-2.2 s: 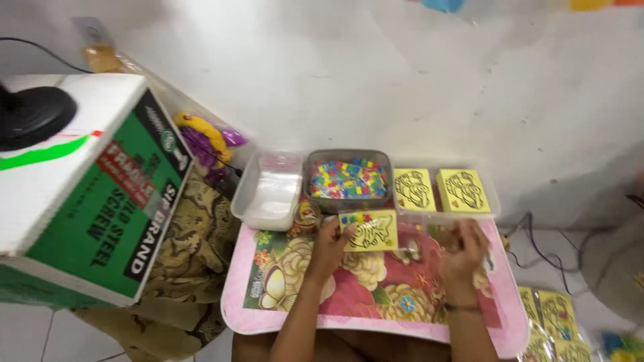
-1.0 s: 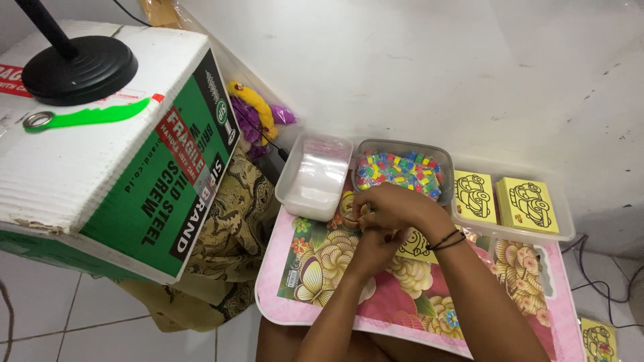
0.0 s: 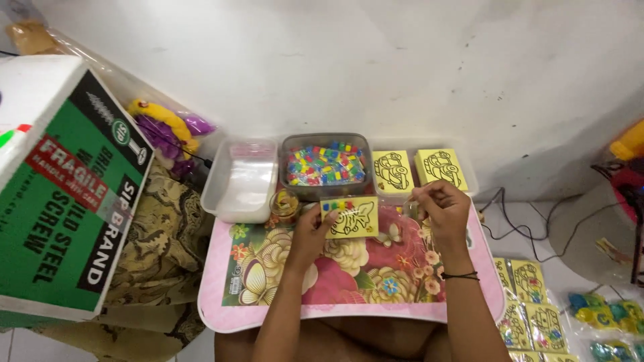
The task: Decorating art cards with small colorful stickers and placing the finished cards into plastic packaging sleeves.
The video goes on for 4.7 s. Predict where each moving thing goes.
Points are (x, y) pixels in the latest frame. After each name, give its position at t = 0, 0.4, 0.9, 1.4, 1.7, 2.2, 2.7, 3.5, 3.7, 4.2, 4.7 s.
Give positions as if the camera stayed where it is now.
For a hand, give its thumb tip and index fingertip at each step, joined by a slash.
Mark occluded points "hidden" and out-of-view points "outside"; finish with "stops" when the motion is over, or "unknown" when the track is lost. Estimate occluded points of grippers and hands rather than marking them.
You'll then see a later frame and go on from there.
right hand: (417, 192)/(423, 194) (406, 219)/(408, 213) (411, 216)/(413, 218) (411, 212)/(414, 219) (411, 212)/(414, 217) (415, 212)/(413, 211) (414, 216)/(414, 203) (442, 204)/(436, 208) (419, 207)/(417, 212) (407, 215)/(409, 218) (410, 216)/(411, 213)

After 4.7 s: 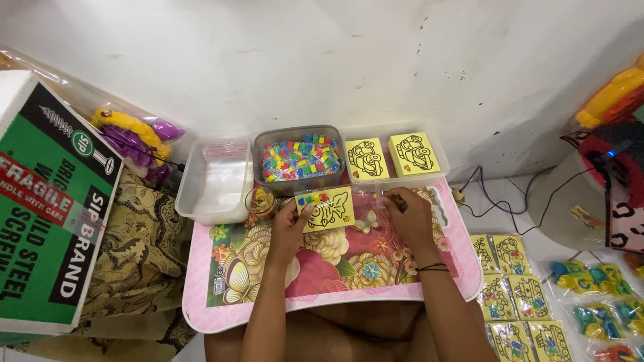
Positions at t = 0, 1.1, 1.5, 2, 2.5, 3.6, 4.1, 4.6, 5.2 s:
left hand: (310, 205)/(314, 199) (305, 204)/(310, 198) (305, 204)/(310, 199) (306, 208)/(309, 195) (316, 217)/(312, 198) stops
right hand: (383, 202)/(385, 199) (387, 191)/(385, 191) (393, 188)/(392, 188) (341, 211)/(342, 205) (344, 213)/(344, 207) (347, 212)/(345, 213) (341, 213)/(334, 222) (348, 219)/(340, 224) (348, 211)/(331, 206)

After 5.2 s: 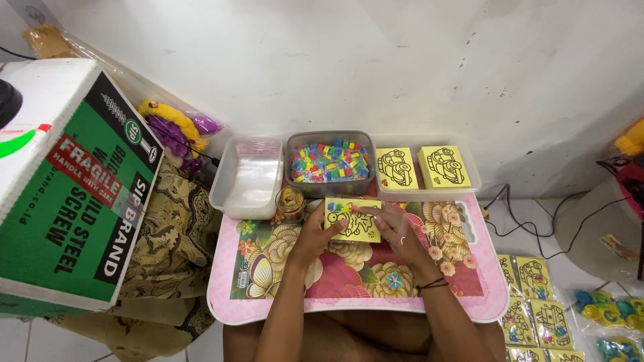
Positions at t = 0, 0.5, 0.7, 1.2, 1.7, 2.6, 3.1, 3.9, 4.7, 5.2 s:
yellow fish art card in clear sleeve with colorful pieces: (353, 219) (354, 219) (354, 219) (354, 222) (354, 222) (354, 223) (355, 223) (349, 216) (374, 218) (374, 236)
left hand: (343, 223)/(341, 200) (344, 222)/(342, 201) (344, 221)/(342, 200) (344, 222)/(344, 203) (344, 224)/(345, 205) (343, 220)/(345, 207) (343, 219)/(345, 206) (341, 215)/(336, 197) (371, 229)/(363, 221) (354, 206)/(349, 193)
right hand: (378, 218)/(359, 211) (376, 218)/(360, 217) (378, 220)/(359, 219) (372, 225)/(366, 220) (362, 231)/(363, 217) (359, 231)/(361, 220) (361, 232)/(364, 224) (389, 221)/(388, 228) (390, 224)/(391, 226) (383, 230)/(381, 220)

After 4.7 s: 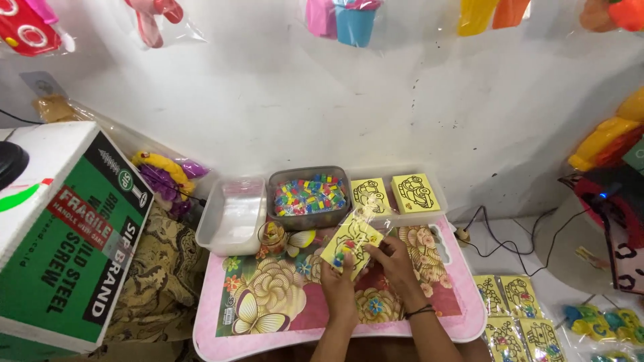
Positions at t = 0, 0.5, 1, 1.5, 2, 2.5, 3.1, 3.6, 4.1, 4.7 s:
yellow fish art card in clear sleeve with colorful pieces: (352, 244) (354, 261) (353, 260) (351, 262) (350, 259) (351, 259) (349, 256) (351, 260) stops
left hand: (349, 254)/(343, 248) (333, 234)/(329, 223) (336, 240)/(328, 218) (337, 245)/(326, 217) (336, 246)/(323, 218) (335, 243)/(329, 223) (336, 244)/(334, 229) (329, 239)/(332, 233) (329, 238)/(333, 235) (331, 240)/(335, 241)
right hand: (368, 248)/(370, 251) (361, 255)/(358, 246) (363, 252)/(358, 242) (358, 252)/(357, 252) (371, 240)/(382, 214) (368, 246)/(378, 211) (365, 244)/(367, 222) (365, 246)/(367, 231) (364, 244)/(365, 225) (366, 241)/(366, 236)

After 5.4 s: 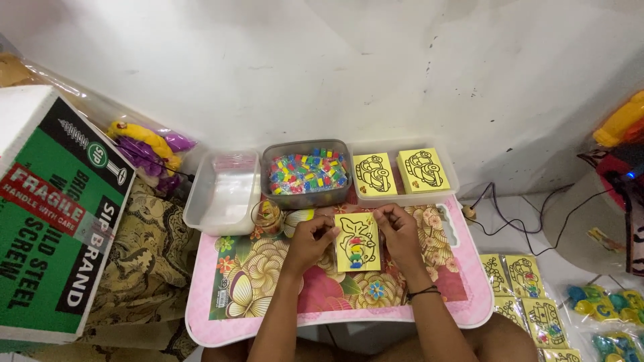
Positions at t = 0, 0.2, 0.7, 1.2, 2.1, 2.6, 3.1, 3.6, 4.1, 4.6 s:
yellow fish art card in clear sleeve with colorful pieces: (357, 241) (355, 237) (368, 238) (369, 226) (369, 233) (441, 228) (616, 244) (614, 312) (553, 299) (492, 257)
left hand: (338, 229)/(337, 231) (337, 227)/(336, 234) (351, 222)/(351, 226) (346, 224)/(347, 226) (348, 221)/(344, 223) (346, 219)/(349, 219) (324, 205)/(324, 202) (329, 211)/(327, 211) (336, 222)/(335, 222) (337, 226)/(336, 227)
right hand: (376, 211)/(373, 216) (373, 219)/(368, 219) (381, 213)/(381, 227) (389, 206)/(384, 214) (381, 217)/(381, 229) (454, 215)/(456, 226) (638, 244)/(627, 242) (633, 311)/(628, 329) (567, 294)/(573, 297) (499, 250)/(503, 252)

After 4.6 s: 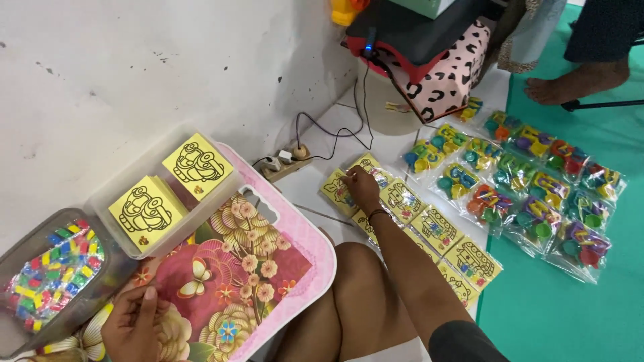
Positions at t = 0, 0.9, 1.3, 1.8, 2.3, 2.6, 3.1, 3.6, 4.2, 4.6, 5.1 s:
empty clear plastic sleeve: hidden hidden hidden hidden hidden hidden hidden hidden hidden (91, 238) outside
left hand: (149, 295)/(153, 294) (156, 289)/(162, 285) (158, 289)/(164, 284) (163, 288)/(167, 281) (164, 287)/(172, 283) (166, 289)/(171, 282) (181, 290)/(187, 276) (161, 329)/(161, 314) (70, 262)/(61, 238) (90, 261)/(95, 245) outside
right hand: (343, 179)/(349, 177) (337, 205)/(338, 188) (337, 206)/(340, 189) (338, 200)/(342, 181) (367, 187)/(364, 174) (348, 178)/(350, 167) (211, 299)/(211, 294) (233, 258)/(242, 250) (246, 235)/(255, 231) (249, 234)/(259, 233) (164, 248)/(175, 246)

